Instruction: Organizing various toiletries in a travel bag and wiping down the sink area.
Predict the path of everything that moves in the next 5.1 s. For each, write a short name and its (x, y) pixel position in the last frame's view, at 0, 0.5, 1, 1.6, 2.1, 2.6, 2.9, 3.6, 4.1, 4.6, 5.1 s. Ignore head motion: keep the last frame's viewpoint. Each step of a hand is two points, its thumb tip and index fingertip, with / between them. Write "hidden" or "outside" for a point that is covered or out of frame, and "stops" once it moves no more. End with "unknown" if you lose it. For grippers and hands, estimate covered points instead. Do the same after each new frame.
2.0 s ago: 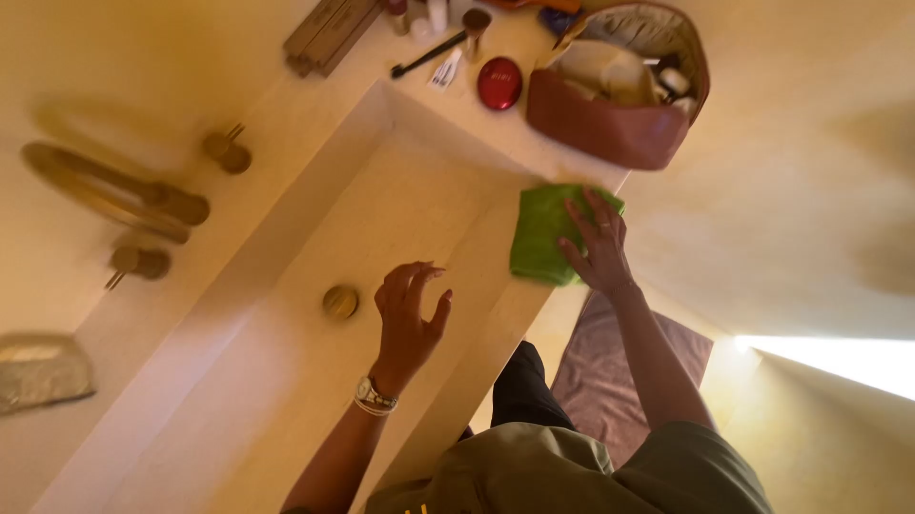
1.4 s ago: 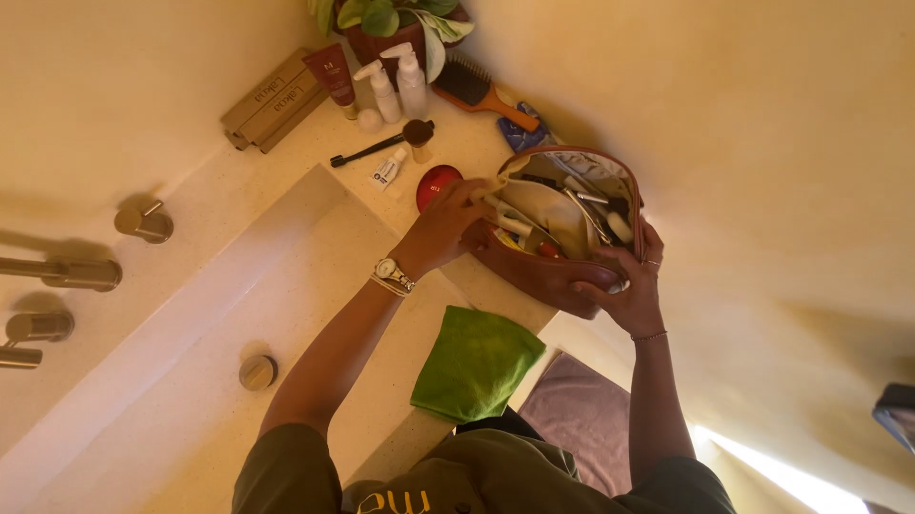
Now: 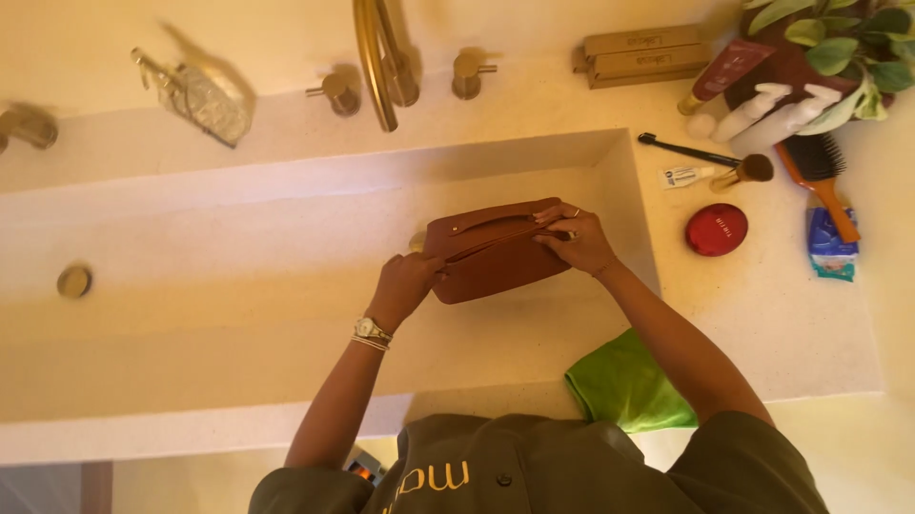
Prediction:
brown leather toiletry bag: (497, 250) (504, 240) (652, 251) stops
wooden paddle hairbrush: (819, 174) (819, 174) (849, 163) (824, 163) (893, 255) (850, 494) outside outside outside outside outside
left hand: (444, 275)/(437, 274) (455, 271)/(450, 269) (451, 277)/(452, 250) (463, 271)/(464, 248) (543, 279)/(545, 249) outside outside outside (717, 455)/(704, 429) outside (686, 417)/(698, 420)
right hand: (537, 238)/(546, 237) (537, 242)/(543, 236) (870, 193)/(880, 181) (824, 201)/(848, 186) (870, 308)/outside (761, 495)/(786, 511) outside outside outside outside outside

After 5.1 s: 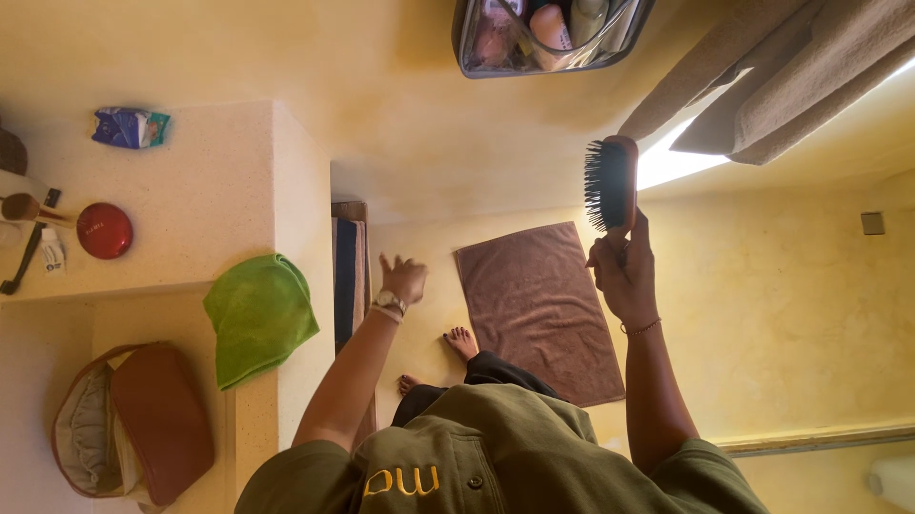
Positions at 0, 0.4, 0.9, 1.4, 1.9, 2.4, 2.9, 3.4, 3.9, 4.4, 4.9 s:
wooden paddle hairbrush: (612, 193) (533, 214) (543, 220) (558, 229) (423, 271) (241, 282) (238, 270) (237, 306) stops
red oval compact: (104, 230) (104, 230) (104, 230) (104, 230) (104, 230) (104, 230) (104, 230) (86, 412) (120, 394) outside (220, 470)
left hand: (416, 288)/(423, 274) (545, 208)/(519, 154) (498, 205)/(500, 196) (501, 286)/(466, 225) (365, 338)/(365, 327) (252, 460)/(234, 448) (223, 440)/(217, 444) (205, 442)/(199, 446) (207, 462)/(207, 470) (215, 504)/(210, 511) outside
right hand: (606, 242)/(622, 199) (549, 259)/(559, 214) (551, 262)/(559, 223) (553, 282)/(559, 237) (442, 316)/(442, 281) (283, 303)/(266, 265) (280, 284)/(264, 255) (194, 371)/(145, 314) (202, 356)/(155, 311) (248, 443)/(188, 431) (288, 433)/(246, 403)

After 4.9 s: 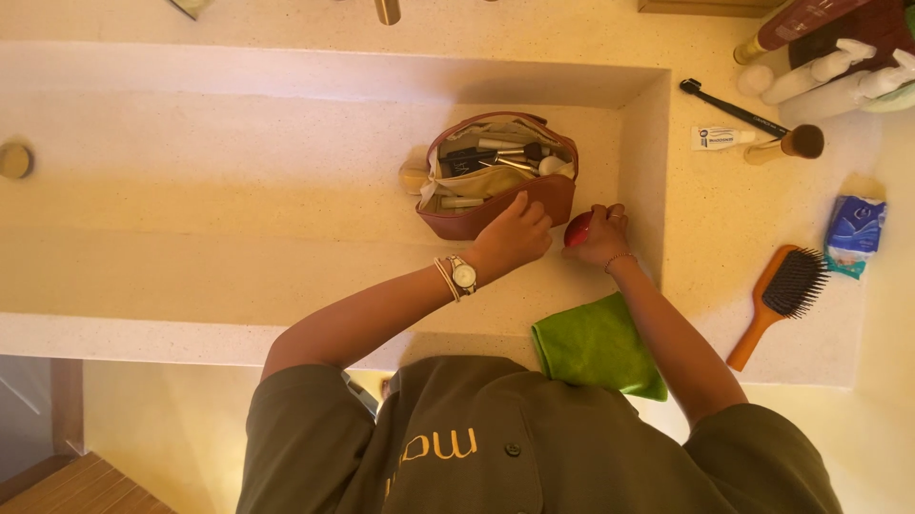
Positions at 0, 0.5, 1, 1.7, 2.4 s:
short gold-handled makeup brush: (793, 144) (793, 144) (793, 144) (765, 143) (617, 136)
left hand: (536, 241)/(531, 238) (542, 226)/(539, 222) (549, 225)/(547, 217) (551, 220)/(546, 217) (547, 216)/(545, 209)
right hand: (563, 256)/(596, 207) (558, 248)/(590, 202) (567, 242)/(601, 184) (711, 155)/(758, 143) (590, 141)/(599, 138)

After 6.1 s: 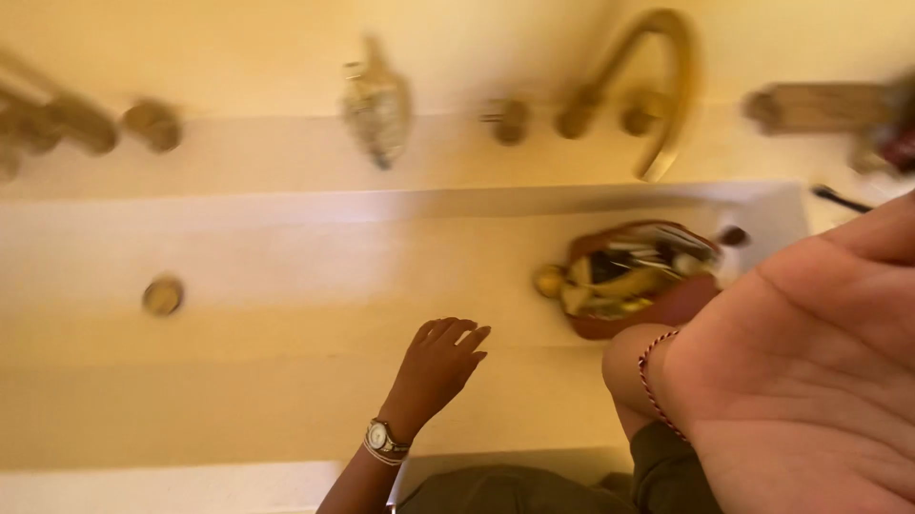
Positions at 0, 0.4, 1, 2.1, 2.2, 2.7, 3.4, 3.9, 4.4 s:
black toothbrush: (844, 200) (844, 200) (844, 200) (899, 208) (904, 203) (585, 176) (579, 168) stops
left hand: (485, 356)/(489, 331) (607, 358)/(618, 330) (794, 359)/(798, 328) (734, 353)/(732, 331) (723, 351)/(718, 329) (639, 343)/(635, 321) (649, 328)/(648, 306) (906, 239)/outside outside

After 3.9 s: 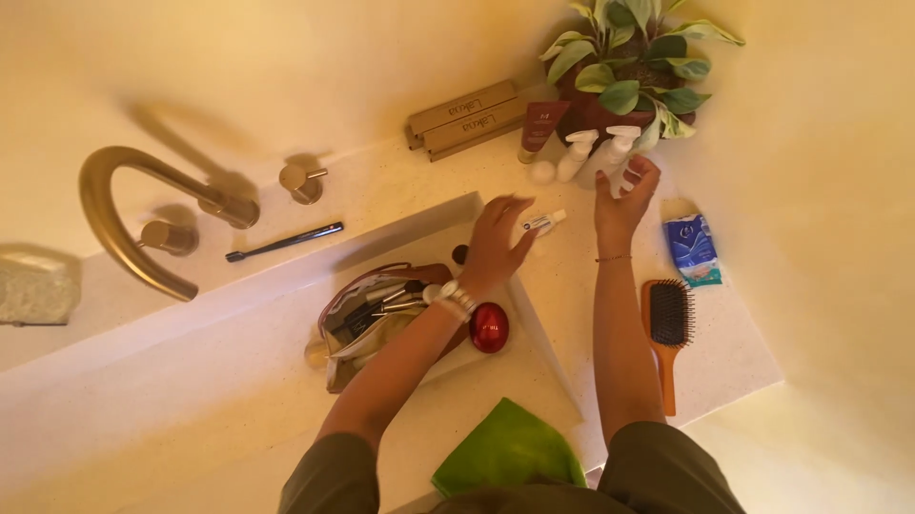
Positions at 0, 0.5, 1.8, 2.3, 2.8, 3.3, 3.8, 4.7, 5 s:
taller white pump bottle: (608, 157) (623, 161) (260, 354) (258, 365) (260, 355) stops
shorter white pump bottle: (575, 156) (589, 155) (225, 389) (226, 393) (229, 376) stops
small white toothpaste tube: (542, 223) (542, 223) (542, 223) (542, 223) (538, 230) (533, 236) (541, 242) (295, 398) (287, 399)
small thin white stick: hidden hidden hidden hidden hidden hidden hidden (293, 416) (259, 432)
left hand: (534, 231)/(529, 200) (594, 173)/(582, 140) (253, 374)/(231, 369) (260, 374)/(236, 366) (329, 385)/(291, 373) (437, 344)/(413, 316) (428, 349)/(410, 325) (308, 399)/(312, 391) (270, 415)/(264, 406)
right hand: (598, 172)/(634, 158) (594, 173)/(628, 156) (266, 368)/(252, 344) (264, 379)/(249, 348) (484, 229)/(482, 207) (537, 237)/(543, 230) (533, 243)/(556, 215) (311, 405)/(311, 400) (307, 405)/(309, 397)

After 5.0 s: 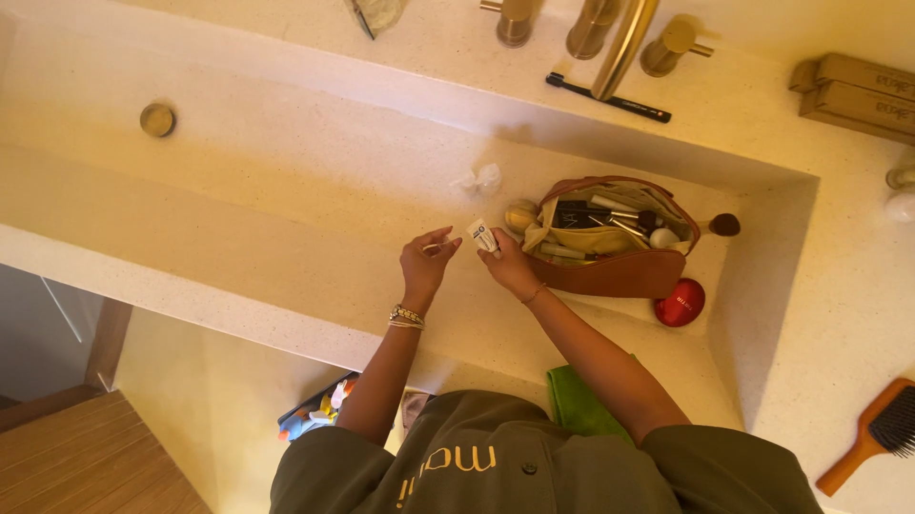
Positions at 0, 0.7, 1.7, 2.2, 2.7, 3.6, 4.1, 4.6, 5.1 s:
black toothbrush: (609, 97) (609, 97) (585, 92) (552, 189) (554, 190) (547, 195) (550, 197) (545, 197) (538, 203)
small white toothpaste tube: (483, 236) (460, 251) stops
small thin white stick: (436, 246) (440, 242) (454, 200) (460, 192) (461, 190) (473, 195) (477, 195) (478, 196) hidden
left hand: (456, 238)/(450, 226) (460, 240)/(454, 226) (459, 204)/(464, 186) (463, 202)/(459, 181) (461, 199)/(462, 173) (465, 191)/(475, 188) (471, 193)/(478, 189) (476, 191)/(482, 193) (481, 196)/(485, 198)
right hand: (476, 249)/(479, 244) (477, 253)/(476, 229) (606, 107)/(610, 96) (579, 197)/(578, 184) (583, 199)/(584, 186) (576, 206)/(579, 192) (581, 207)/(583, 192) (577, 209)/(574, 194) (568, 214)/(562, 199)

